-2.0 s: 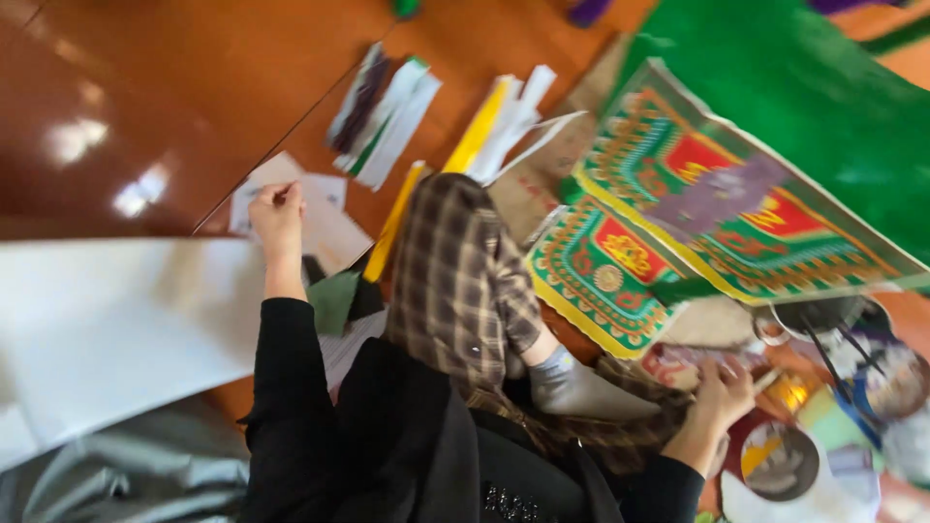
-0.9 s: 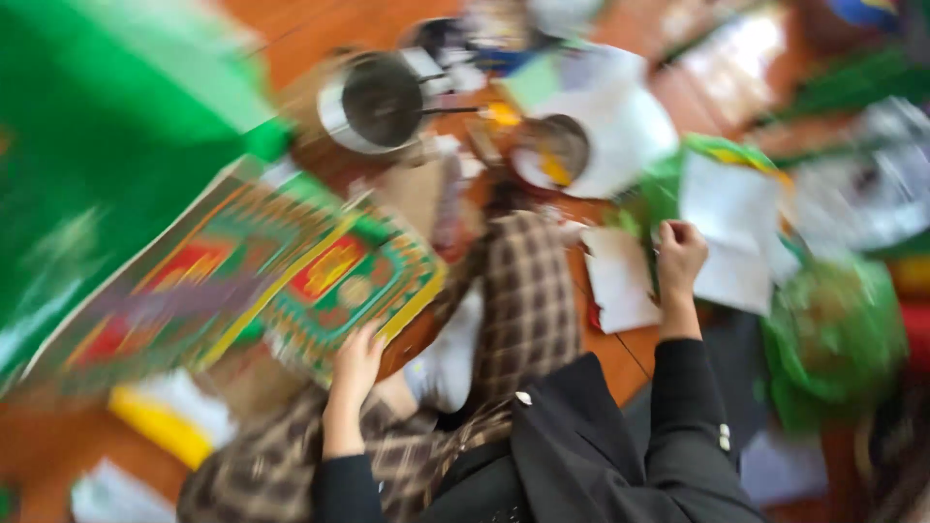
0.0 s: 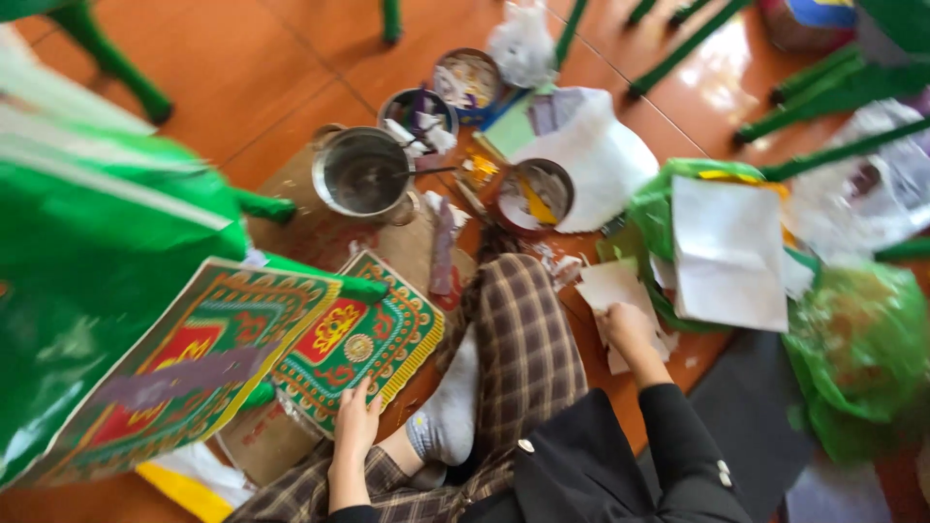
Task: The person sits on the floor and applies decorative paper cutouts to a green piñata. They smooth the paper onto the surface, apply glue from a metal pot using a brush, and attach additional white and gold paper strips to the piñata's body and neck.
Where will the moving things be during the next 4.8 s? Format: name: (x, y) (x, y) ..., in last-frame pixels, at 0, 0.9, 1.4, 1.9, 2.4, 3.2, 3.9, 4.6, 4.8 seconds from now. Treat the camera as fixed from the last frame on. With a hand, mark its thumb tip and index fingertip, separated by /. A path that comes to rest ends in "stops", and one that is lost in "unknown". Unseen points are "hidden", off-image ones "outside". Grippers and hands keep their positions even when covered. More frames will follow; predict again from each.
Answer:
red patterned saddle cutout with white back: (618, 298) (354, 382) (351, 380) (342, 378) (346, 379) (339, 361) stops
glue brush: (407, 193) (398, 193) (364, 218) (358, 231) (367, 257) (461, 314) (334, 337) (418, 324) (405, 335)
left hand: (377, 394)/(368, 377) (342, 416)/(339, 404) (338, 406)/(327, 401) (335, 403)/(322, 403) (344, 405)/(326, 388) (344, 385)/(309, 371) (340, 394)/(330, 374) (336, 398)/(329, 374) (389, 396)/(379, 376)
right hand: (605, 314)/(610, 325) (410, 202)/(397, 185) (395, 248)/(386, 228) (382, 260)/(377, 249) (380, 261)/(371, 273) (448, 303)/(436, 306) (380, 329)/(359, 327) (424, 317)/(418, 321) (426, 318)/(419, 324)

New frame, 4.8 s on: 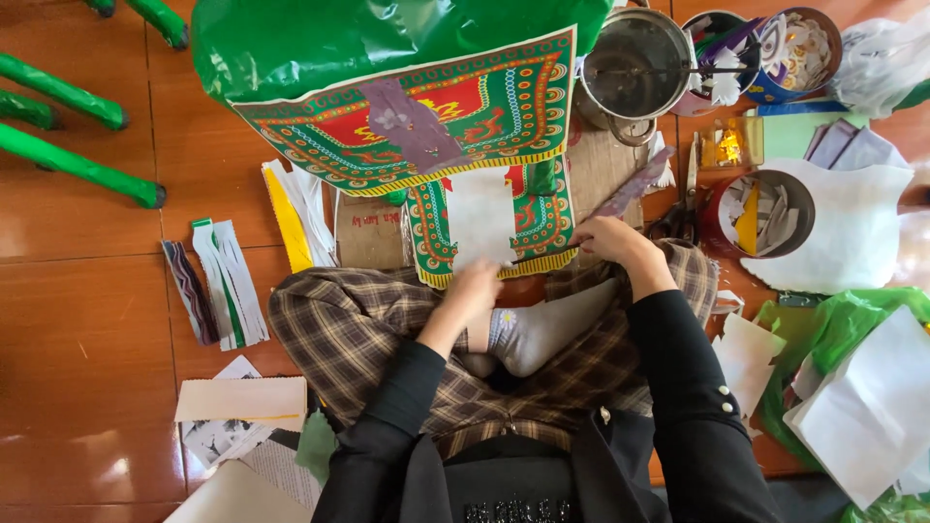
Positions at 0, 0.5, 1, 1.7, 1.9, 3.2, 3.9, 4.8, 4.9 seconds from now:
red patterned saddle cutout with white back: (481, 218) (480, 222) (481, 222) (484, 226) (484, 224) (484, 224) (509, 230) (343, 205) (314, 160)
glue brush: (549, 244) (512, 245) (494, 229) (529, 208) (524, 198) (574, 237) (660, 141) stops
left hand: (492, 281)/(494, 259) (515, 288)/(506, 275) (512, 289)/(507, 275) (512, 292)/(508, 279) (514, 292)/(507, 279) (512, 296)/(508, 280) (500, 251)/(519, 228) (256, 211)/(234, 192) (214, 158)/(176, 129)
right hand: (580, 244)/(566, 244) (545, 243)/(533, 241) (531, 239)/(512, 230) (549, 242)/(531, 210) (547, 245)/(532, 211) (614, 237)/(615, 231) (528, 255)/(529, 230) (427, 166)/(407, 155) (402, 113)/(382, 101)

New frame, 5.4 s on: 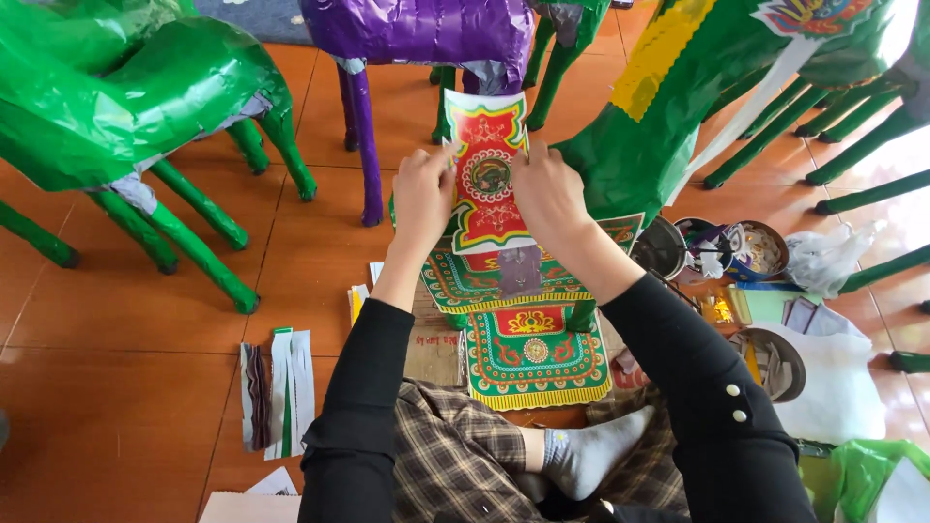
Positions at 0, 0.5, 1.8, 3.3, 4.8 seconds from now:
left hand: (450, 169)/(456, 144) (465, 171)/(464, 149) (494, 254)/(468, 168) (304, 291)/(284, 268) (234, 363)/(225, 361)
right hand: (526, 171)/(527, 169) (534, 178)/(532, 173) (457, 121)/(493, 143) (578, 330)/(568, 333) (658, 287)/(654, 281)

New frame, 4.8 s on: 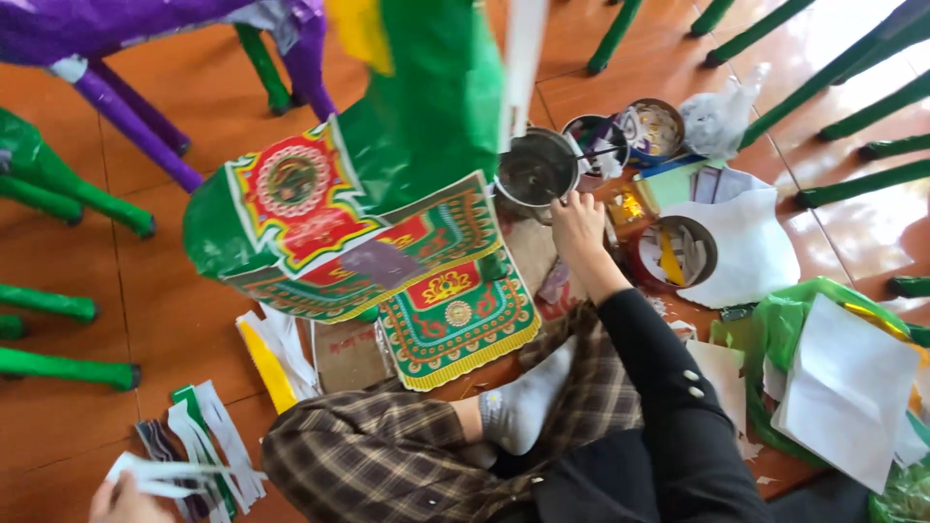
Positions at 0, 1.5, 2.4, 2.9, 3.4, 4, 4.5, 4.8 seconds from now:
green paper horse piñata: (341, 196) (341, 196) (341, 196) (341, 196) (361, 185) (447, 193) (460, 172) (450, 171)
glue brush: (552, 196) (502, 339) (570, 214) (551, 214) stops
white fringed paper strip: (163, 474) (449, 332) (414, 358) (244, 415) (204, 445) hidden hidden hidden
left hand: (120, 465)/(109, 467) (440, 329)/(432, 300) (402, 364)/(394, 334) (233, 433)/(194, 426) (204, 457)/(165, 446) (332, 327)/(315, 300) (405, 311)/(345, 267) (383, 319)/(335, 271)
right hand: (558, 215)/(554, 209) (563, 370)/(541, 351) (608, 266)/(595, 249) (443, 348)/(425, 342) (338, 330)/(337, 304) (429, 369)/(418, 341) stops

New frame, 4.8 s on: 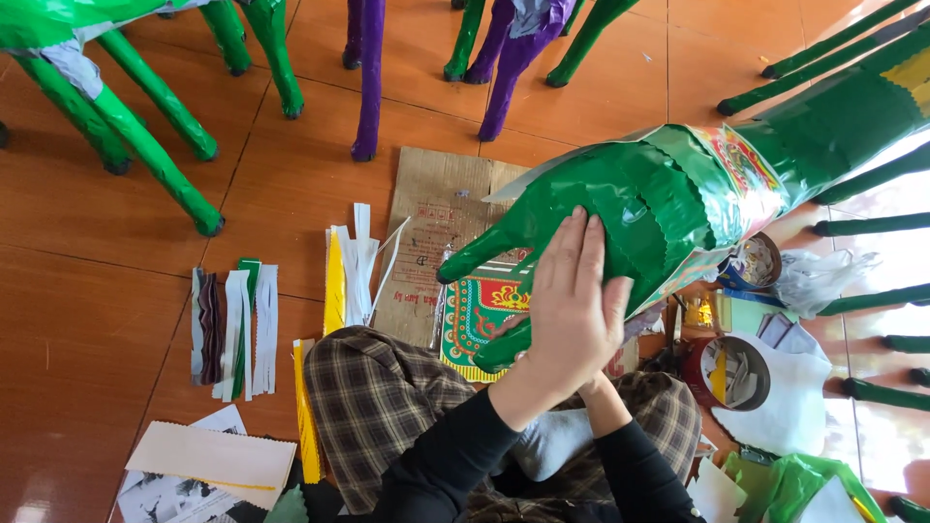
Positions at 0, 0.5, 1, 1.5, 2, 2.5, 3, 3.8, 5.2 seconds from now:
green paper horse piñata: (683, 196) (680, 199) (675, 195) (588, 163) (525, 175) (551, 161) (546, 107) (543, 118) (436, 96)
left hand: (624, 280)/(598, 222) (532, 245)/(561, 218) (478, 322)/(503, 299) (437, 282)/(427, 265) (435, 279)/(418, 264) (425, 246)/(401, 220) (456, 277)/(435, 252) (443, 263)/(426, 238) (507, 364)/(506, 345)
right hand: (514, 349)/(511, 322) (515, 356)/(511, 328) (505, 342)/(501, 324) (509, 360)/(504, 345) (611, 248)/(613, 233) (599, 261)/(598, 254) (546, 244)/(577, 224) (536, 260)/(551, 252) (701, 389)/(688, 396)

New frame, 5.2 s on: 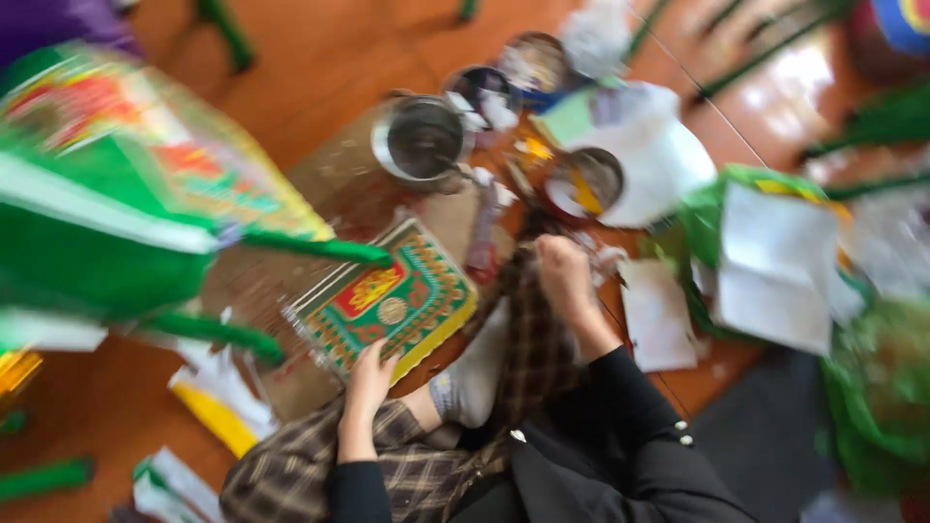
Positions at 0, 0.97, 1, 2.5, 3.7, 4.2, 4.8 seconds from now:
round red tin of paper scraps: (584, 185) (582, 183) (585, 181) (561, 195) stops
right hand: (544, 244)/(543, 256) (604, 209)/(599, 205) (606, 210)/(599, 205) (632, 202)/(631, 200) (624, 206)/(619, 207) (610, 204)/(618, 202) (611, 203)/(621, 200)

